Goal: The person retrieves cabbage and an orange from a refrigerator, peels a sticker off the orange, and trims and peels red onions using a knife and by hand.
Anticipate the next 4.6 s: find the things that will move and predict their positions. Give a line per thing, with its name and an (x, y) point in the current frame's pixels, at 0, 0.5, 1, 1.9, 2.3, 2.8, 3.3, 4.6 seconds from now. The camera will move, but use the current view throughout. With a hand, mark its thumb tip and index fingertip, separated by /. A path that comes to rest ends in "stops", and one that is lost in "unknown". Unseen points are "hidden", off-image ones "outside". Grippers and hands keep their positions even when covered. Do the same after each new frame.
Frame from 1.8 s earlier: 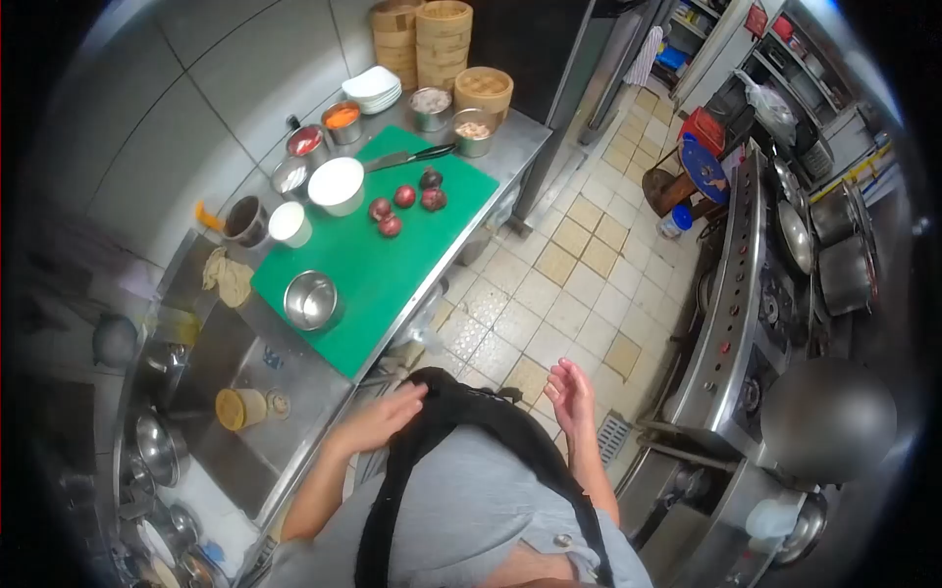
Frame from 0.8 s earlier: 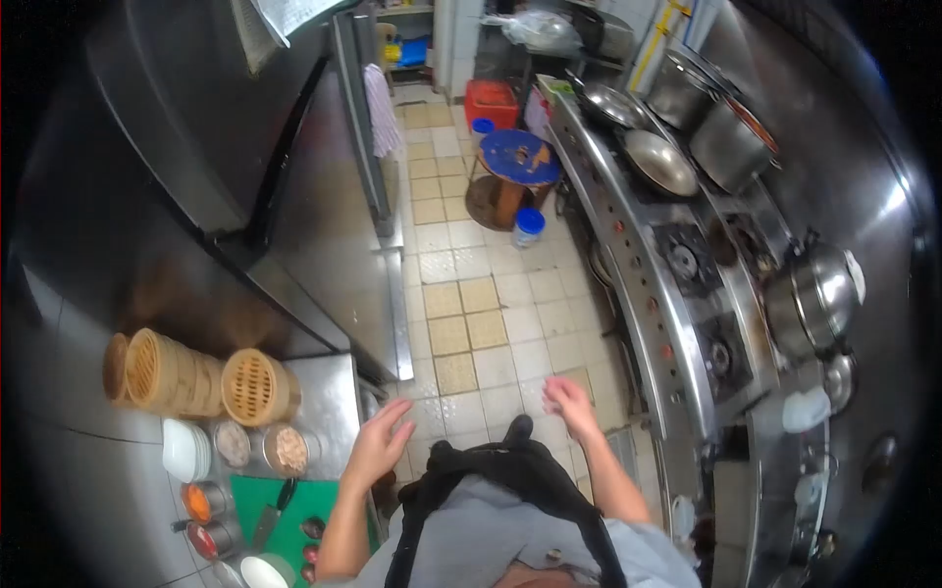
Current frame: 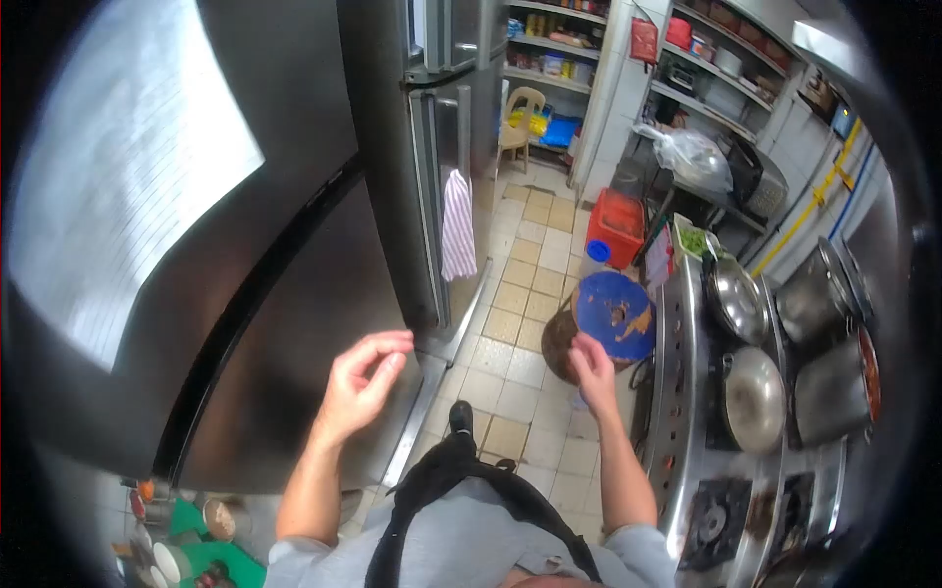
lower refrigerator door: (449, 206) (449, 206) (454, 205) (543, 187) (563, 189) (562, 185) (566, 190) (544, 174)
cabbage piece with browned cut face: hidden hidden hidden (405, 112) (383, 122) (404, 118) (392, 126) (392, 126)
left hand: (400, 360)/(407, 349) (440, 262)/(446, 260) (445, 190)/(447, 185) (456, 181)/(442, 178) (380, 130)/(359, 119) (410, 118)/(391, 113) (364, 149)/(355, 129) (360, 116)/(340, 116)
right hand: (574, 351)/(579, 335) (473, 69)/(502, 41) (466, 110)/(458, 104) (616, 150)/(608, 151) (632, 168)/(628, 170) (625, 174)/(622, 176) (627, 182)/(625, 185) (610, 177)/(610, 180)

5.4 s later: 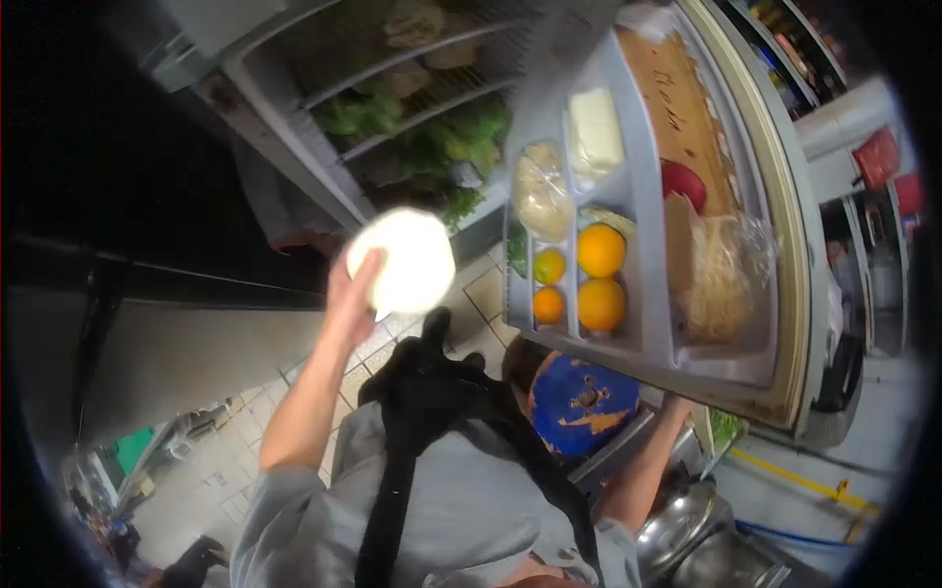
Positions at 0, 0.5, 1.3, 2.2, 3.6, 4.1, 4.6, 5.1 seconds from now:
lower refrigerator door: (662, 220) (671, 237) (671, 237) (661, 220) (453, 224) stops
pale green cabbage half: (402, 262) (471, 345) (522, 376) hidden (226, 506) (165, 447) (146, 424) (147, 421)
orange: (601, 304) (601, 304) (588, 305) (440, 286) outside (183, 544) (165, 519) (144, 488)
small produce sticker: hidden hidden hidden (442, 266) outside (182, 551) (163, 525) (143, 493)
left hand: (378, 248)/(377, 233) (448, 324)/(461, 303) (571, 322)/(599, 299) (411, 268)/(451, 253) outside/(231, 582) (177, 550)/(176, 535) (162, 523)/(158, 512) (147, 495)/(135, 481)
right hand: (691, 349)/(699, 348) (534, 364)/(530, 325) (527, 402)/(545, 350) (658, 385)/(652, 372) (232, 498)/(230, 480) (171, 444)/(173, 428) (154, 417)/(161, 398) (168, 428)/(179, 403)

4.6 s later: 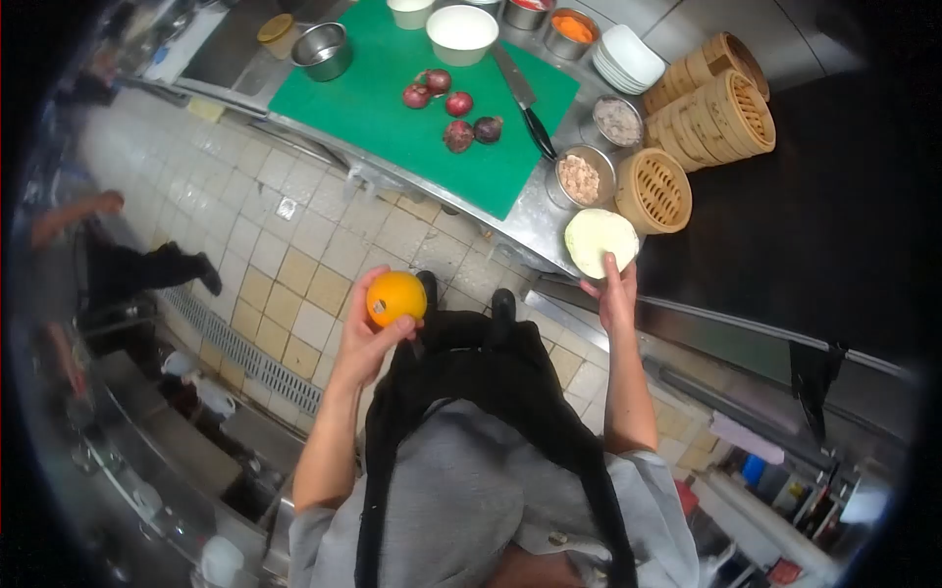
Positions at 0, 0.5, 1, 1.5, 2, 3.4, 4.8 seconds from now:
pale green cabbage half: (601, 243) (612, 250) stops
orange: (396, 300) (435, 226) (519, 230) (549, 249) (535, 235) (518, 233) (543, 243)
small produce sticker: (380, 306) (428, 232) (514, 235) (557, 263) (547, 251) (533, 249) (554, 255)
left hand: (411, 318)/(385, 269) (451, 256)/(435, 195) (527, 255)/(524, 206) (556, 275)/(551, 219) (547, 256)/(534, 204) (518, 251)/(517, 202) (541, 263)/(542, 213)
right hand: (610, 253)/(616, 246) (609, 287)/(628, 287) (578, 330)/(577, 323) (563, 279)/(575, 257) (548, 265)/(558, 247) (539, 256)/(544, 245) (554, 264)/(559, 256)

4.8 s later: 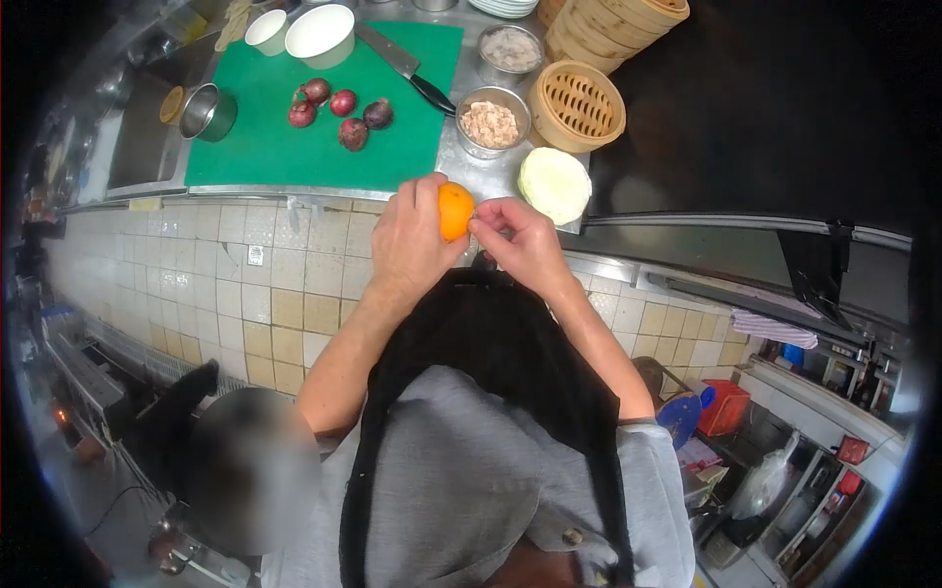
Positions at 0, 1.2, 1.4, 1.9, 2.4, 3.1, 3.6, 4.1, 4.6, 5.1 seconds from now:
orange: (453, 210) (433, 218) (433, 216) (435, 211) (441, 218) (445, 217) (433, 219) (440, 224) (453, 195) (468, 153)
small produce sticker: (473, 216) (449, 222) (449, 220) (453, 216) (458, 221) (461, 226) (448, 223) (459, 224) hidden hidden
left hand: (461, 230)/(439, 180) (453, 234)/(414, 190) (452, 232)/(411, 187) (447, 228)/(419, 182) (445, 236)/(424, 190) (448, 234)/(428, 188) (441, 234)/(414, 191) (449, 239)/(419, 199) (461, 215)/(439, 170) (482, 175)/(452, 139)
right hand: (476, 226)/(480, 215) (456, 245)/(458, 234) (460, 230)/(463, 208) (457, 228)/(460, 212) (462, 233)/(461, 221) (463, 226)/(464, 218) (455, 230)/(453, 220) (463, 230)/(466, 222) (490, 235)/(490, 235) (525, 244)/(526, 247)

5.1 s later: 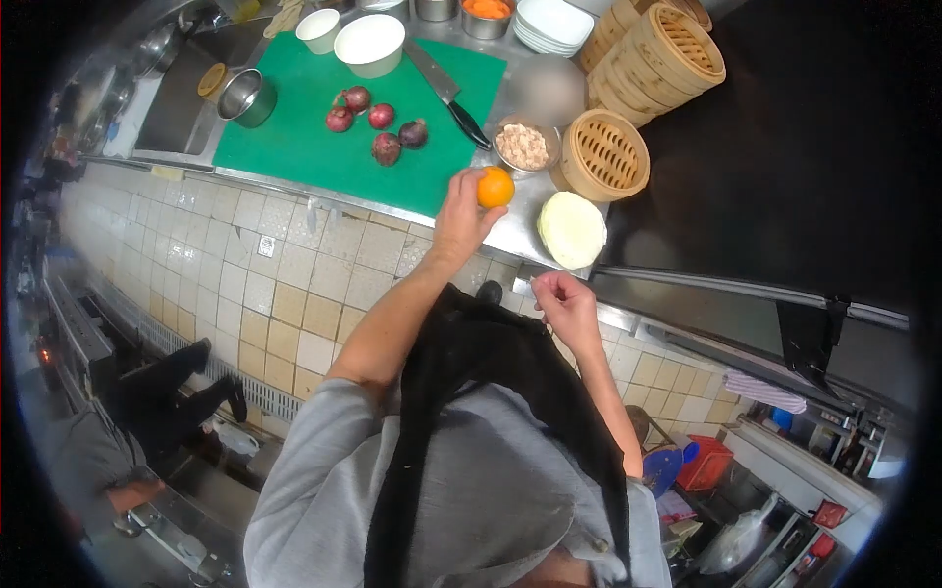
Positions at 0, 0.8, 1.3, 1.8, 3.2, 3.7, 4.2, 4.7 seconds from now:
plastic-lined trash bin: (331, 213) (331, 213) (331, 213) (367, 226) (316, 229) stops
small red onion: (386, 148) (386, 148) (386, 148) (386, 148) (386, 148) (386, 148) (390, 147) (314, 150)
left hand: (505, 210)/(482, 171) (511, 294)/(524, 276) (336, 252)/(336, 250) (351, 206)/(355, 209) (313, 264)/(311, 277) (291, 185)/(293, 177) (395, 165)/(383, 126) (288, 142)/(316, 132)
right hand: (536, 284)/(537, 286) (523, 273)/(525, 284) (478, 291)/(482, 287) (404, 293)/(408, 293) (359, 269)/(364, 267) (430, 155)/(432, 134) (452, 125)/(454, 99) (444, 125)/(463, 90)

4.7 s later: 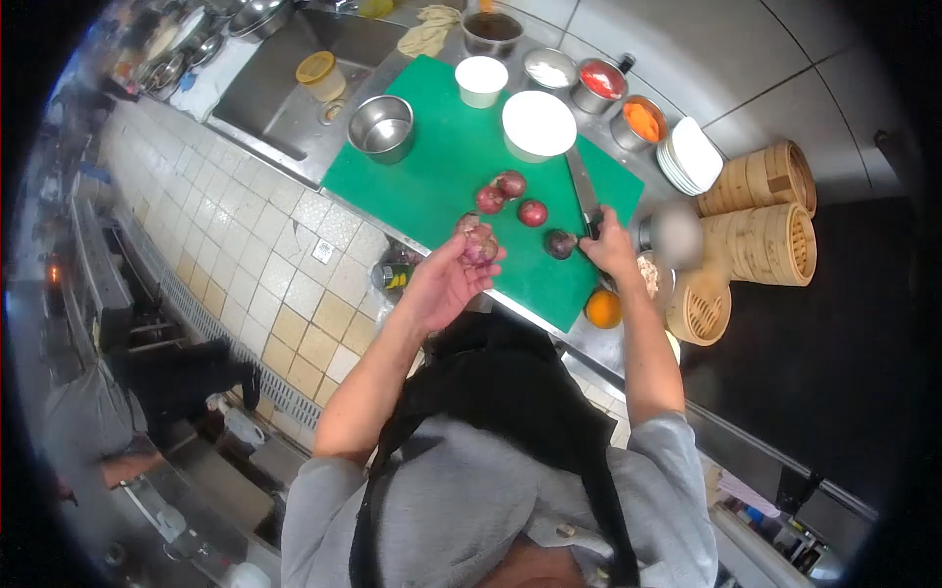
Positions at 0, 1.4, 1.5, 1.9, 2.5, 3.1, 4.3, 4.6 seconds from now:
black-handled chef's knife: (586, 198) (438, 165) (425, 172) (428, 189) (343, 266) (421, 210) (328, 309) (342, 297)
small red onion: (477, 245) (408, 290) (417, 276) (399, 309) (377, 276) (374, 287) stops
left hand: (461, 237)/(487, 230) (419, 321)/(413, 307) (424, 300)/(417, 284) (390, 297)/(388, 313) (357, 295)/(367, 258) (391, 307)/(354, 269) (371, 322)/(364, 279) (363, 314)/(361, 275)
right hand: (584, 241)/(606, 207) (478, 250)/(476, 219) (470, 257)/(466, 222) (452, 292)/(445, 255) (432, 327)/(415, 292) (456, 308)/(459, 264) (412, 360)/(407, 292) (424, 355)/(421, 290)

